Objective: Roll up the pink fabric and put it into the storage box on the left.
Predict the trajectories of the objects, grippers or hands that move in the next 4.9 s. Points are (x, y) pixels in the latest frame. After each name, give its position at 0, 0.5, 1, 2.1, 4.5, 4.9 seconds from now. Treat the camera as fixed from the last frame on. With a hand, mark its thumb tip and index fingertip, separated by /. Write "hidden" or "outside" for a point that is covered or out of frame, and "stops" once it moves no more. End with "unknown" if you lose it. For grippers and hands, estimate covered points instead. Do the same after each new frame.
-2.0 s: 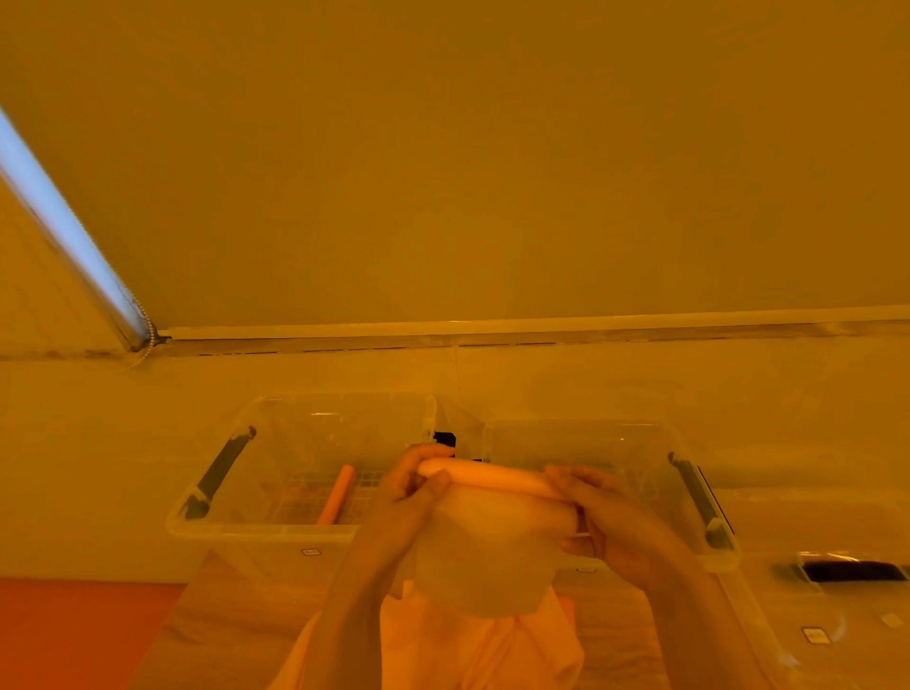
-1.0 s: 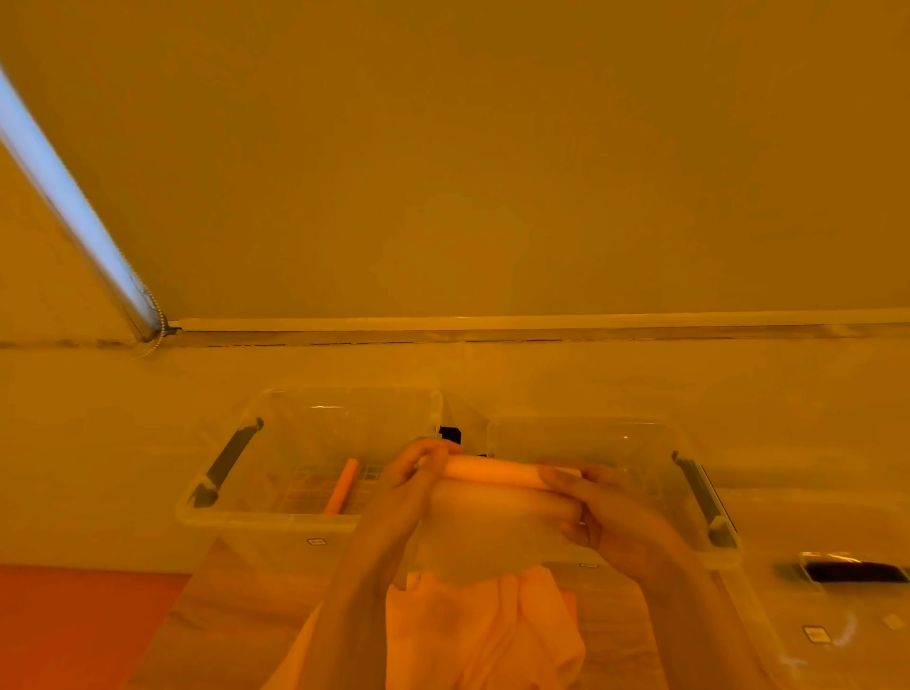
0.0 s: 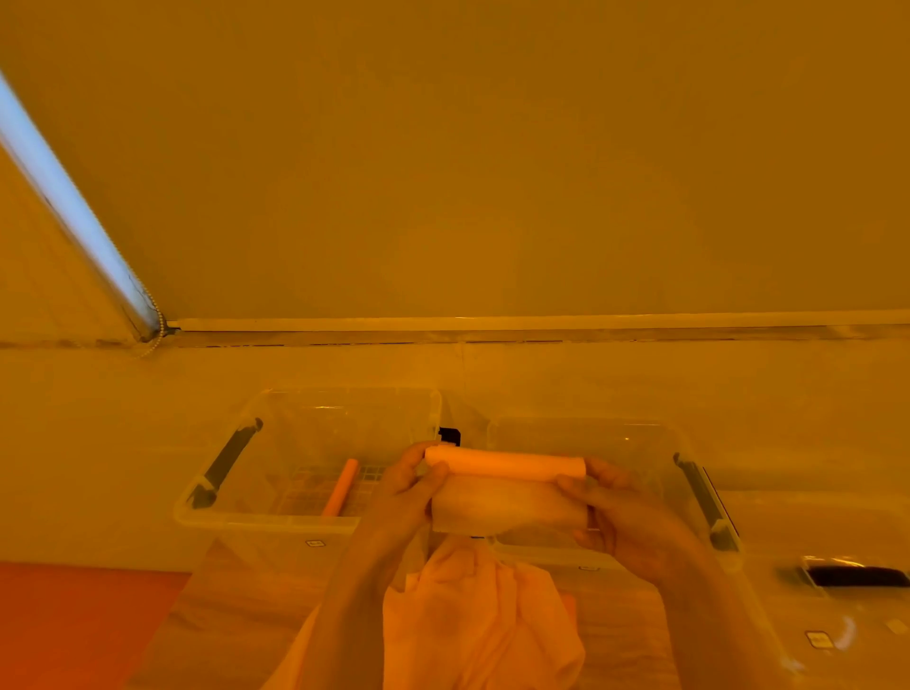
pink fabric strip: (506, 469) (513, 475) (513, 474) (512, 483) (357, 485) (358, 492)
left hand: (445, 461)/(456, 444) (454, 450)/(467, 436) (449, 458)/(464, 451) (452, 476)/(460, 464) (342, 498)/(347, 479) (344, 504)/(351, 491)
right hand: (555, 481)/(543, 462) (558, 468)/(547, 455) (564, 464)/(546, 458) (568, 472)/(564, 465) (361, 493)/(367, 472) (362, 495)/(368, 470)

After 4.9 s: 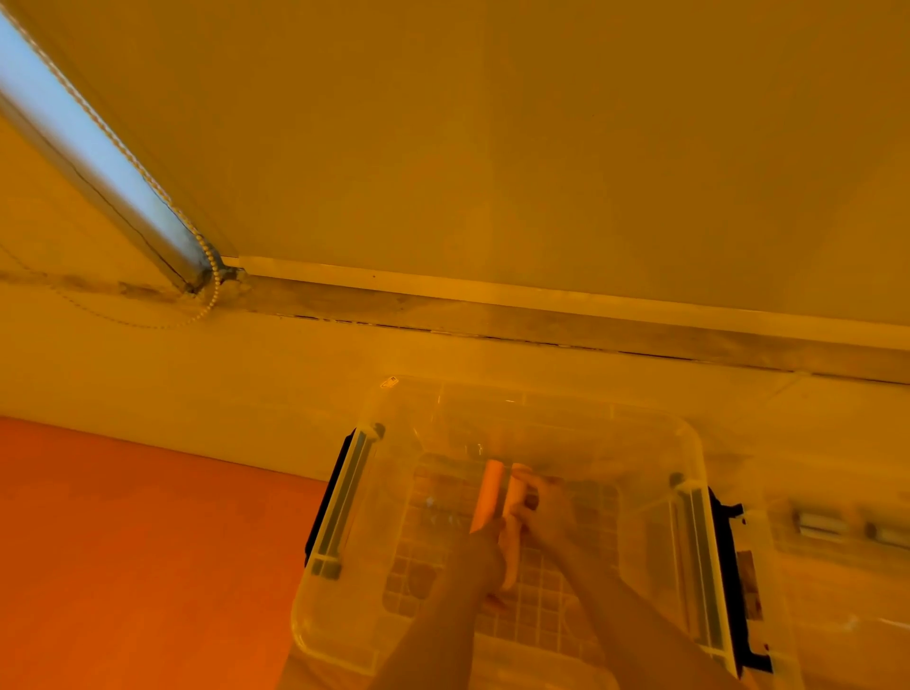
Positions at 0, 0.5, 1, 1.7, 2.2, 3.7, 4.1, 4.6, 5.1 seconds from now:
pink fabric strip: (573, 686) (573, 686) (573, 686) (573, 686) (556, 676) (535, 683) (534, 684) (537, 677) (544, 683)
left hand: (499, 541)/(499, 509) (489, 502)/(480, 477) (578, 599)/(566, 554) outside outside outside outside outside outside
right hand: (511, 511)/(513, 470) (534, 505)/(529, 475) (679, 635)/(670, 558) outside outside outside outside outside outside

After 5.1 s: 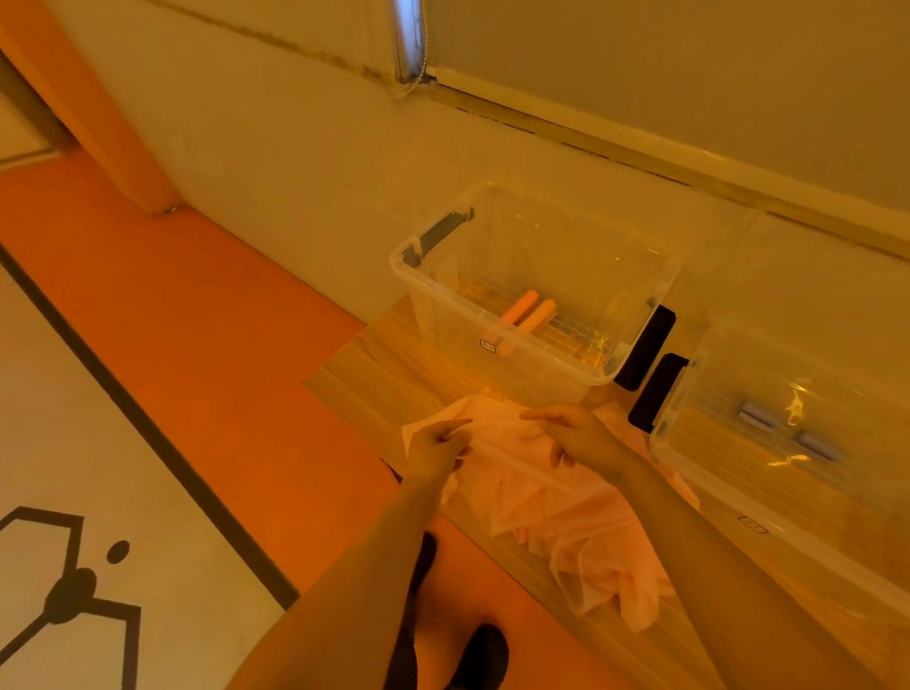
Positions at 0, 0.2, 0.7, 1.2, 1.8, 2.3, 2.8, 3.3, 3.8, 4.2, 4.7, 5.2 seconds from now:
pink fabric strip: (500, 444) (489, 428) (532, 344) (562, 244) (547, 158) (555, 279) (546, 322) (516, 363) (529, 372) (521, 367) (522, 364) (541, 370)
left hand: (467, 434)/(469, 428) (452, 401)/(458, 390) (501, 225)/(520, 207) (554, 75)/(571, 60) outside (565, 191)/(587, 175) (540, 260)/(559, 243) (534, 310)/(548, 300) (512, 324)/(525, 318) (503, 347)/(514, 345) (486, 370)/(497, 361) (500, 397)/(509, 383)
right hand: (539, 424)/(523, 418) (526, 411)/(518, 393) (605, 282)/(599, 253) (671, 136)/(691, 68) (720, 55)/outside (634, 241)/(640, 214) (625, 313)/(629, 292) (592, 375)/(594, 362) (583, 395)/(593, 366) (573, 394)/(581, 372) (573, 393)/(567, 377) (617, 392)/(623, 371)

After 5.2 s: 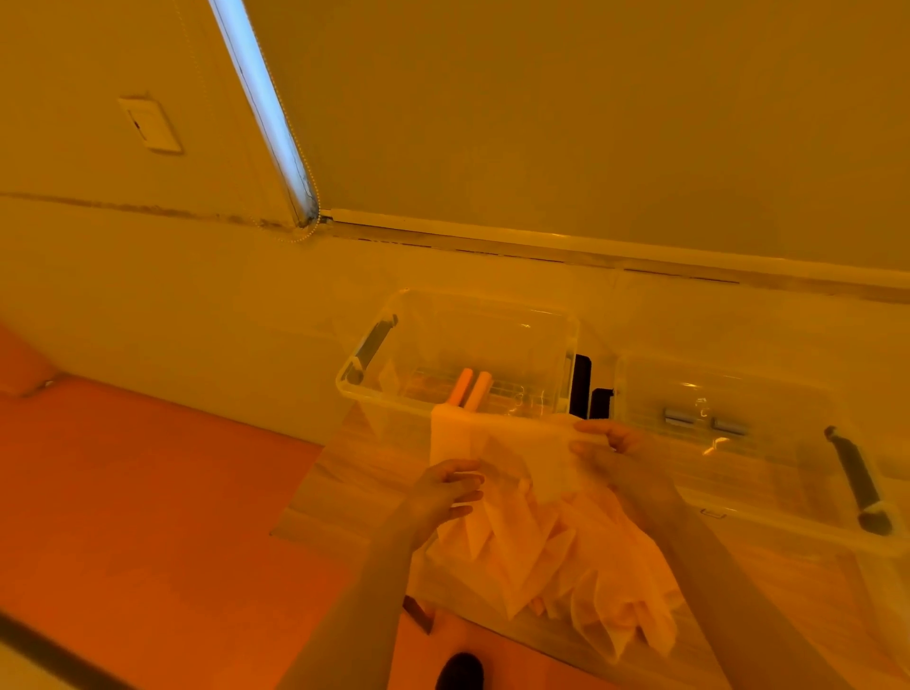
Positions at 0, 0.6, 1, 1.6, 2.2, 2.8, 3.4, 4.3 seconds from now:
pink fabric strip: (509, 448) (526, 459) (523, 470) (514, 494) (523, 484) (596, 330) (562, 302) (562, 289)
left hand: (479, 481)/(481, 464) (536, 507)/(523, 474) (529, 512)/(492, 459) (498, 542)/(500, 514) (490, 452)/(496, 416) (545, 183)/(559, 178) (538, 195)/(536, 195) (533, 194)/(535, 185)
right hand: (574, 445)/(572, 425) (586, 503)/(581, 474) (597, 509)/(592, 486) (576, 549)/(570, 530) (591, 473)/(584, 444) (691, 214)/(703, 174) (644, 220)/(649, 201) (659, 189)/(657, 187)

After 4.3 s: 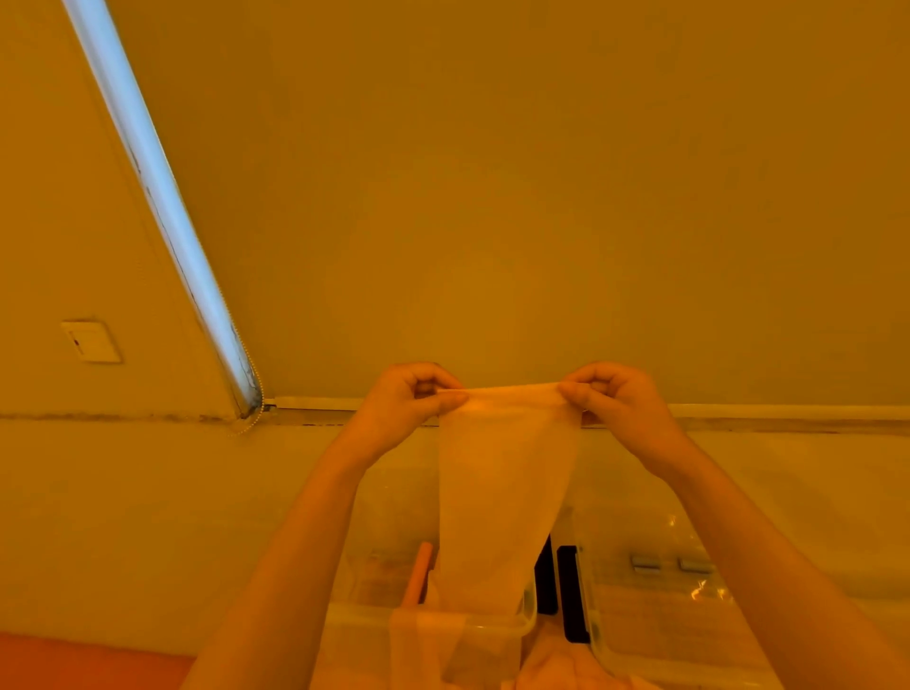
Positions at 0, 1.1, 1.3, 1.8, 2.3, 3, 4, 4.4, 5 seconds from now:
pink fabric strip: (500, 484) (512, 491) (506, 490) (503, 483) (500, 479) (496, 494) (491, 494) (494, 504) (494, 506)
left hand: (460, 399)/(461, 395) (458, 404)/(463, 412) (452, 401)/(455, 408) (447, 393)/(450, 407) (436, 390)/(454, 382) (440, 406)/(449, 410) (432, 412)/(446, 405) (441, 426)/(448, 420) (441, 428)/(447, 428)
right hand: (562, 387)/(560, 387) (567, 400)/(567, 403) (566, 400)/(560, 402) (567, 397)/(563, 397) (575, 394)/(562, 385) (557, 410)/(550, 406) (558, 412)/(547, 406) (555, 425)/(546, 420) (556, 431)/(546, 428)

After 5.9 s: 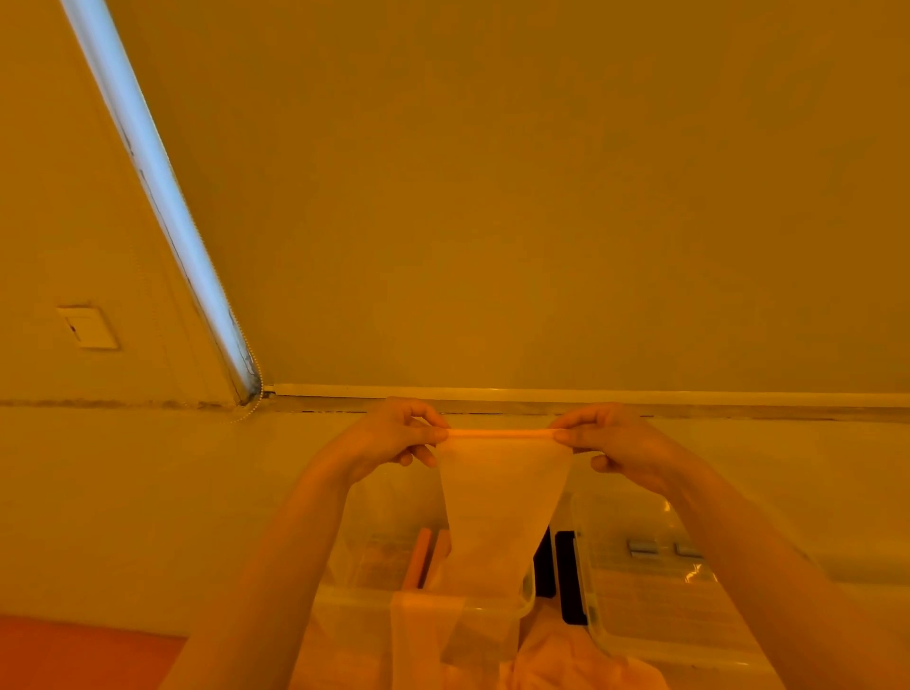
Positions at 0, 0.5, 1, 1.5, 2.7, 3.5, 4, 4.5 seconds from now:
left hand: (445, 434)/(448, 431) (441, 409)/(449, 411) (441, 404)/(454, 404) (443, 425)/(444, 425) (450, 426)/(458, 418) (452, 418)/(458, 418) (452, 409)/(465, 408) (458, 429)/(462, 418)
right hand: (554, 436)/(548, 431) (563, 414)/(554, 416) (558, 410)/(548, 407) (549, 431)/(547, 436) (560, 425)/(547, 416) (558, 424)/(552, 422) (566, 416)/(555, 416) (568, 423)/(555, 418)

